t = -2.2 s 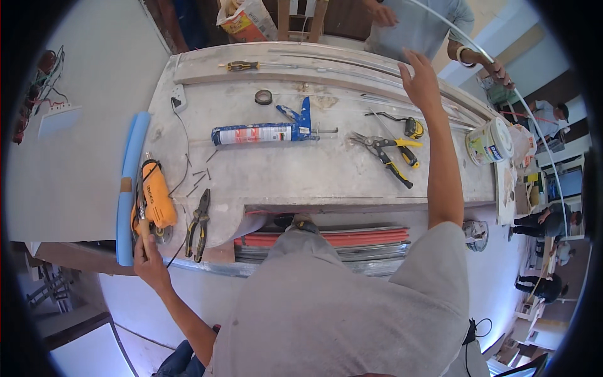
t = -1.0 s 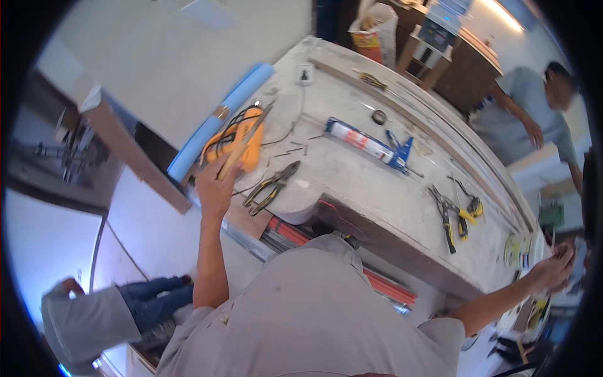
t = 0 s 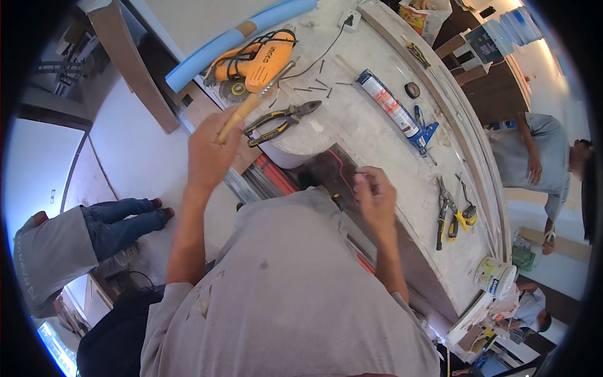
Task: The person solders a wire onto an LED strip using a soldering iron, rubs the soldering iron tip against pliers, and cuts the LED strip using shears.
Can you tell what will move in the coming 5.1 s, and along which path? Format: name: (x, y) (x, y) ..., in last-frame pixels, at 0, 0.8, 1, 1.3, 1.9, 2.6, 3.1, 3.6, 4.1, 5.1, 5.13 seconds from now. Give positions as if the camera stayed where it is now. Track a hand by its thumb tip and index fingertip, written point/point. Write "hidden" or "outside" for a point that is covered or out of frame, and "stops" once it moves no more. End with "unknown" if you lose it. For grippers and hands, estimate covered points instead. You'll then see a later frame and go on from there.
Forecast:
wooden-handled soldering iron: (252, 102) (328, 125) (334, 88) (337, 55) (324, 60) stops
left hand: (244, 123)/(236, 107) (309, 165)/(306, 137) (269, 106)/(273, 90) (269, 36)/(267, 30) (289, 135)/(278, 112) stops
right hand: (357, 175)/(358, 168) (320, 143)/(315, 125) (337, 100)/(343, 85) (334, 45)/(334, 52) (322, 46)/(317, 55) (321, 49)/(317, 54) (321, 49)/(317, 53) (324, 55)/(321, 45) (325, 54)/(321, 44) (322, 51)/(320, 42) (323, 50)/(321, 41)

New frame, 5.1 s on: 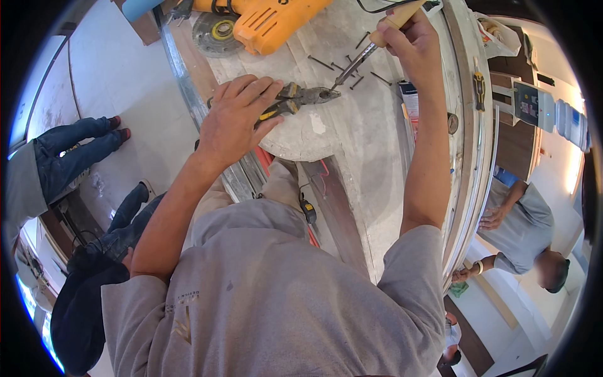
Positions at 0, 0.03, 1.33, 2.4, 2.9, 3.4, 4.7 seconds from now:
right hand: (385, 27)/(388, 13) (387, 26)/(390, 13) (394, 32)/(394, 17) (388, 41)/(401, 22) (385, 42)/(399, 21) (386, 42)/(400, 22) (390, 43)/(399, 20)

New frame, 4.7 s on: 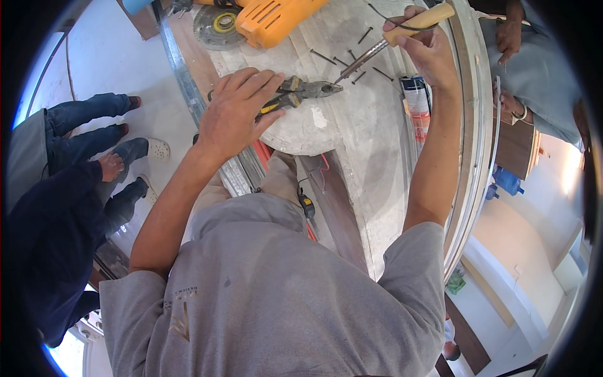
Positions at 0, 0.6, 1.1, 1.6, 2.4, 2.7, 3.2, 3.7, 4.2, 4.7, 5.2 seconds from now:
wooden-handled soldering iron: (392, 37) (389, 38) (386, 36) (384, 36) (388, 32) (391, 33) (393, 33) (386, 35) (391, 34) outside (423, 37)
right hand: (394, 39)/(403, 17) (391, 41)/(401, 19) (387, 35)/(397, 21) (386, 33)/(396, 20) (375, 27)/(387, 16) (377, 24)/(391, 15) (380, 28)/(393, 16) (383, 32)/(395, 12) (386, 35)/(399, 11) outside (414, 30)/(425, 35)

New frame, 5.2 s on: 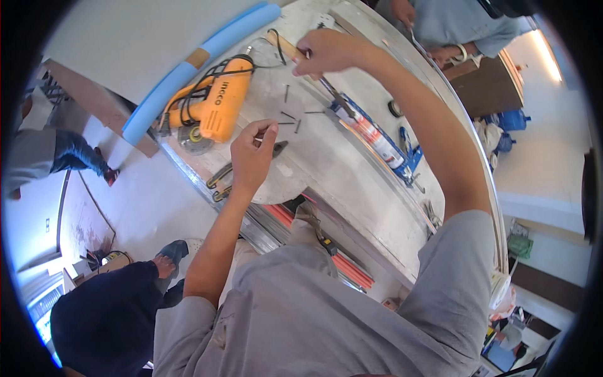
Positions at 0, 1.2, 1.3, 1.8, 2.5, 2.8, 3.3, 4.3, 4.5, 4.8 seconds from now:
wooden-handled soldering iron: (309, 68) (203, 21) outside (330, 74) (360, 52) (346, 61) (288, 87) (298, 96) (302, 99) (301, 100)
thin orange and white LED strip: (386, 170) (386, 170) (386, 170) (386, 170) (389, 170) (358, 183) (311, 191) stops
left hand: (276, 127)/(276, 123) (246, 34)/(241, 22) (235, 8)/outside (312, 47)/(336, 41) (360, 134)/(357, 147) (327, 147)/(328, 160) (294, 161)/(298, 175) (297, 166)/(295, 171) stops
right hand: (298, 70)/(311, 64) (324, 42)/(324, 19) (351, 44)/(345, 40) (329, 61)/(323, 75) (366, 42)/(350, 46) (351, 52)/(342, 59) (289, 72)/(283, 80) (303, 87)/(297, 86) (308, 90)/(301, 90) (310, 90)/(301, 90)

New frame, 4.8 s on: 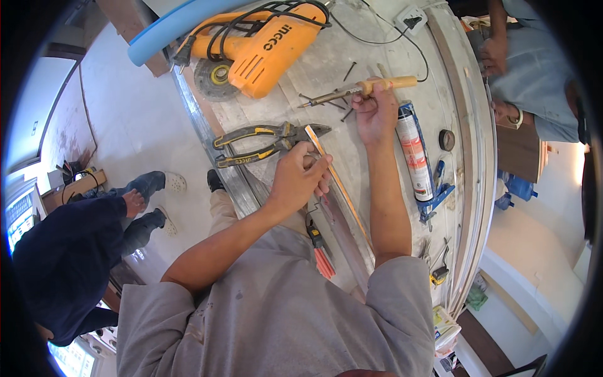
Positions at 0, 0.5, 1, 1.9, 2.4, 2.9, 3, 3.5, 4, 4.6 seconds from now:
wooden-handled soldering iron: (366, 88) (366, 87) (419, 67) (492, 98) (503, 181) (524, 177) (522, 170) (519, 157) (495, 158) (450, 153)
thin orange and white LED strip: (350, 203) (350, 203) (358, 216) (365, 227) (375, 236) stops
blue caulking gun with tube: (417, 170) (417, 170) (417, 170) (417, 170) (414, 159) (407, 131) (400, 110) (399, 106) (384, 95) (389, 98)
left hand: (330, 155)/(323, 155) (331, 155)/(325, 154) (331, 154)/(326, 151) (324, 153)/(320, 153) (412, 188)/(430, 180) (404, 139)/(419, 140) (394, 106)/(416, 109) (393, 97)/(413, 109) (383, 90)/(401, 95) (377, 79)/(413, 80)
right hand: (381, 82)/(370, 77) (381, 82)/(371, 78) (438, 61)/(422, 53) (494, 80)/(492, 81) (499, 166)/(500, 160) (529, 162)/(523, 160) (528, 159)/(522, 156) (524, 148)/(518, 141) (498, 143)/(498, 140) (453, 140)/(450, 136)

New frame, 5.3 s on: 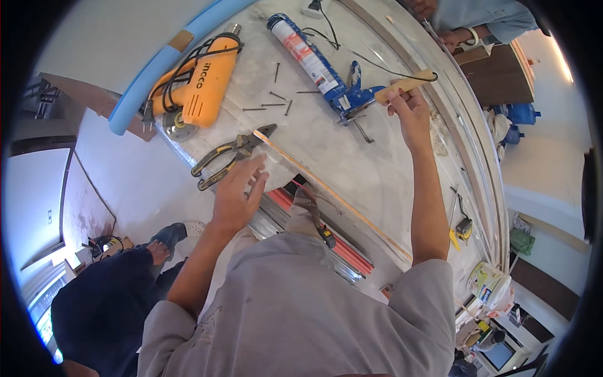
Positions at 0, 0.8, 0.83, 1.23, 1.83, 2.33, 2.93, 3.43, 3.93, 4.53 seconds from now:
wooden-handled soldering iron: (383, 95) (372, 84) stops
thin orange and white LED strip: (337, 195) (337, 195) (337, 195) (337, 195) (337, 195) (355, 169) (355, 198) (317, 195) (333, 208) (328, 220)
yellow and black shears: (436, 221) (436, 221) (436, 221) (436, 221) (439, 221) (425, 200) (450, 200) (313, 164) (309, 167) (305, 149)
left hand: (263, 174)/(262, 151) (259, 188)/(260, 174) (254, 187)/(255, 175) (255, 158)/(260, 160) (281, 138)/(285, 138) (295, 101)/(298, 96) (273, 131)/(277, 134) (283, 150)/(284, 143) (304, 164)/(299, 152) (278, 160)/(293, 155)
right hand: (388, 90)/(389, 81) (393, 117)/(398, 110) (390, 124)/(393, 116) (420, 238)/(446, 211) (439, 242)/(456, 204) (422, 225)/(439, 184) (430, 209)/(461, 180) (368, 180)/(342, 148) (367, 190)/(342, 154) (387, 144)/(333, 121)

